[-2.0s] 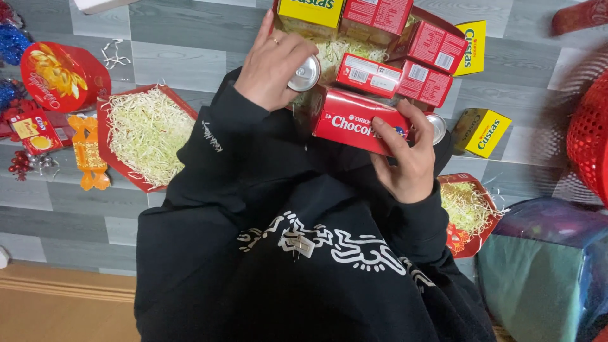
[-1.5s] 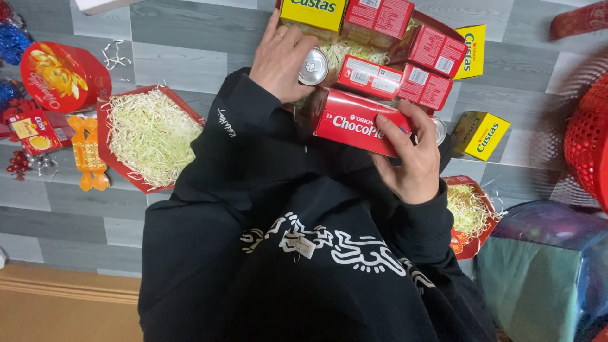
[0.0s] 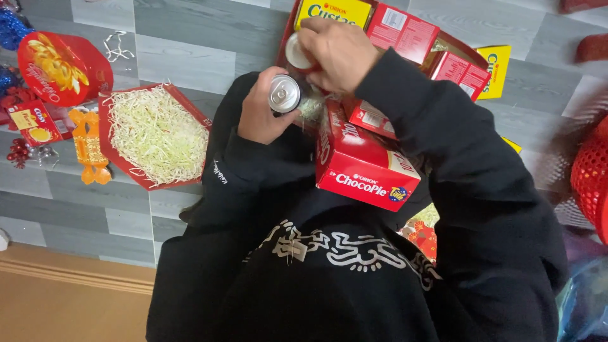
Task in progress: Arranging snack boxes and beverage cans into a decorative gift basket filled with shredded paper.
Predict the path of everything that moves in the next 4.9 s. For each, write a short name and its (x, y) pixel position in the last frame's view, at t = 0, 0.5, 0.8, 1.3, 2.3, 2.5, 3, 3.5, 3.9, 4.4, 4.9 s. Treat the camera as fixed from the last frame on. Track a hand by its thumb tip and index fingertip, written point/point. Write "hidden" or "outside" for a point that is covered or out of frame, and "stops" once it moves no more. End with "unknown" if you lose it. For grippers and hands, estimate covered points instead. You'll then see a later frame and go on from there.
red ChocoPie box: (363, 163) (363, 163) (363, 163) (363, 163) (363, 163) (363, 163) (363, 163) (395, 197) (404, 199) (391, 172) (378, 148)
dark blue soda can: (283, 94) (287, 83) (286, 81) (284, 81) (282, 110) (284, 108) (308, 109) stops
red soda can: (301, 51) (327, 73) (328, 82) (326, 88) (285, 74) (285, 70) (306, 62) stops
slim red-orange snack box: (372, 119) (372, 119) (372, 119) (372, 119) (372, 119) (372, 119) (372, 119) (372, 119) (415, 145) (445, 137) (431, 126)
left hand: (292, 116)/(284, 73) (295, 103)/(290, 60) (295, 102)/(281, 52) (291, 113)/(255, 58) (302, 125)/(267, 74) (305, 118)/(281, 72) (289, 117)/(277, 77) (333, 182)/(339, 140) (336, 170)/(349, 147) (322, 146)/(339, 113) (321, 130)/(346, 78)
right hand: (314, 66)/(294, 33) (341, 91)/(337, 76) (342, 100)/(337, 83) (340, 99)/(330, 84) (295, 77)/(282, 60) (318, 84)/(279, 55) (403, 222)/(402, 166) (420, 164)/(428, 123) (401, 150)/(405, 113) (410, 146)/(430, 110) (400, 136)/(420, 109)

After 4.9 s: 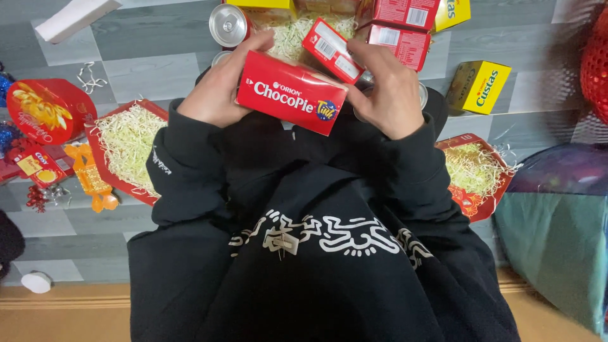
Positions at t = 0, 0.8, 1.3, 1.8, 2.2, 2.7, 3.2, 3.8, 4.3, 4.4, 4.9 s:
red ChocoPie box: (291, 92) (284, 101) (276, 83) (272, 81) (271, 85) (267, 96) (264, 91) stops
slim red-orange snack box: (334, 52) (327, 52) (321, 53) (326, 63) (324, 78) stops
left hand: (265, 98)/(265, 35) (321, 159)/(209, 93) (320, 105)/(245, 75) (306, 117)/(252, 67) (318, 118)/(231, 73) (319, 125)/(216, 84) (317, 153)/(205, 101) (333, 205)/(345, 191) (340, 171)/(365, 173) (344, 168)/(368, 161) (351, 158)/(360, 129)
right hand: (346, 83)/(354, 47) (344, 90)/(349, 36) (343, 86)/(339, 46) (343, 97)/(343, 57) (336, 110)/(348, 59) (329, 114)/(345, 60) (329, 116)/(357, 57) (448, 76)/(461, 62) (450, 87)/(452, 79) (448, 89)/(449, 81) (451, 78)/(454, 71)

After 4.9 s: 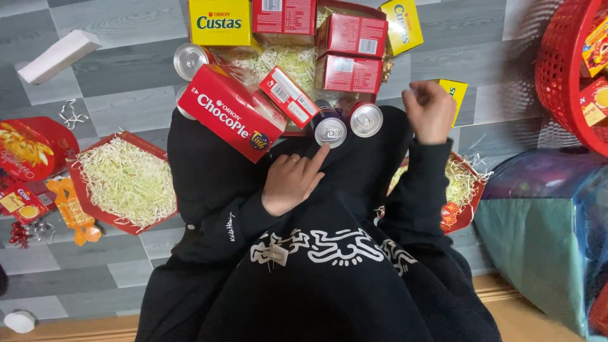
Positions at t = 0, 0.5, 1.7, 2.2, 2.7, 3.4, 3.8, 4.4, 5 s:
red Cosy Marie biscuit box: (350, 74) (350, 74) (353, 58) (357, 136) (384, 166) (345, 83) (345, 86) (342, 89) (340, 83)
left hand: (323, 170)/(329, 144) (320, 165)/(321, 145) (324, 170)/(322, 143) (337, 155)/(331, 118) (324, 148)/(359, 158) (328, 173)/(330, 156) (329, 171)/(331, 154) (308, 173)/(315, 167) (167, 143)/(158, 133)
right hand: (411, 93)/(413, 87) (370, 36)/(369, 31) (383, 70)/(391, 36) (383, 140)/(401, 85) (404, 184)/(418, 134) (365, 103)/(368, 61) (364, 106)/(367, 66) (361, 103)/(364, 66) (360, 101)/(362, 63)

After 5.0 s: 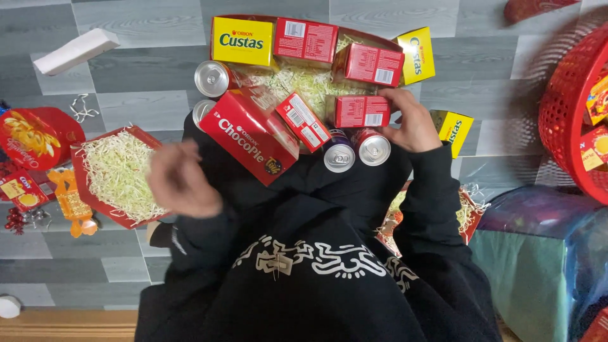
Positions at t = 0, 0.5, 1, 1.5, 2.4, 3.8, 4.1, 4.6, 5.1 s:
red Cosy Marie biscuit box: (360, 111) (341, 99) (316, 99) stops
red biscuit box with barcode: (306, 42) (306, 42) (306, 42) (306, 42) (306, 42) (306, 42) (306, 42) (292, 33) (292, 25)
yellow Custas box: (243, 43) (247, 43) (256, 41) (224, 4) (221, 18) (244, 60) (246, 56) (240, 44) (233, 28)
left hand: (188, 158)/(180, 148) (229, 55)/(236, 4) (236, 67)/(252, 15) (201, 42)/outside (229, 59)/outside (235, 70)/(221, 35) (236, 76)/(223, 30) (240, 74)/(217, 25) (239, 52)/outside
right hand: (374, 126)/(380, 91) (381, 132)/(383, 88) (385, 132)/(383, 84) (402, 125)/(409, 70) (242, 50)/outside (278, 74)/(234, 29) (296, 62)/outside (306, 53)/(302, 5) (300, 56)/(310, 2)

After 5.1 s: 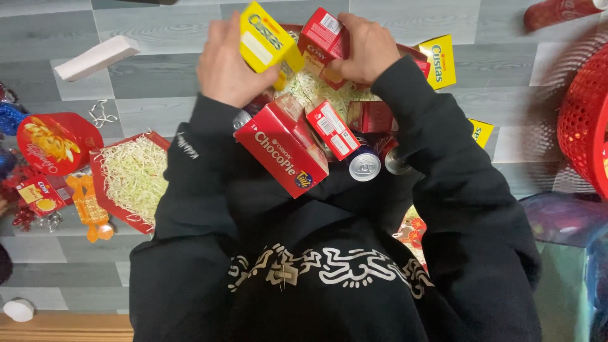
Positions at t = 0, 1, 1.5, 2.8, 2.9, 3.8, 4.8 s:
red biscuit box with barcode: (324, 40) (254, 64) (257, 65) hidden hidden hidden hidden
yellow Custas box: (269, 44) (195, 33) (203, 34) (267, 36) (266, 34) (262, 35) (261, 52)
left hand: (273, 66)/(237, 15) (196, 51)/(135, 8) (205, 54)/(144, 2) (245, 55)/outside (242, 48)/outside (251, 41)/outside (259, 84)/(235, 26)
right hand: (331, 70)/(343, 17) (278, 56)/(245, 46) (278, 75)/(266, 37) (304, 61)/(293, 14) (306, 56)/(293, 14) (302, 30)/(288, 9) (274, 24)/(255, 22)

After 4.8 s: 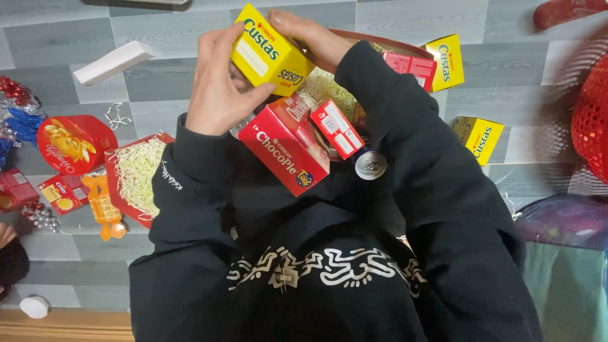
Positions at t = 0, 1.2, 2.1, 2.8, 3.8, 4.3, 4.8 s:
slim red-orange snack box: (336, 129) (336, 129) (341, 130) (325, 115) (335, 130) stops
dark blue soda can: (371, 163) (371, 163) (371, 163) (371, 163) (371, 163) (372, 157) (353, 161)
left hand: (266, 84)/(242, 27) (254, 91)/(276, 31) (268, 90)/(256, 19) (261, 83)/(239, 26) (342, 200)/(319, 170) (337, 178)/(316, 158) (333, 170)/(319, 156)
right hand: (281, 24)/(262, 23) (420, 92)/(416, 50) (354, 176)/(358, 120) (340, 144)/(337, 106) (403, 181)/(423, 153) (367, 165)/(373, 134) (345, 168)/(353, 135)

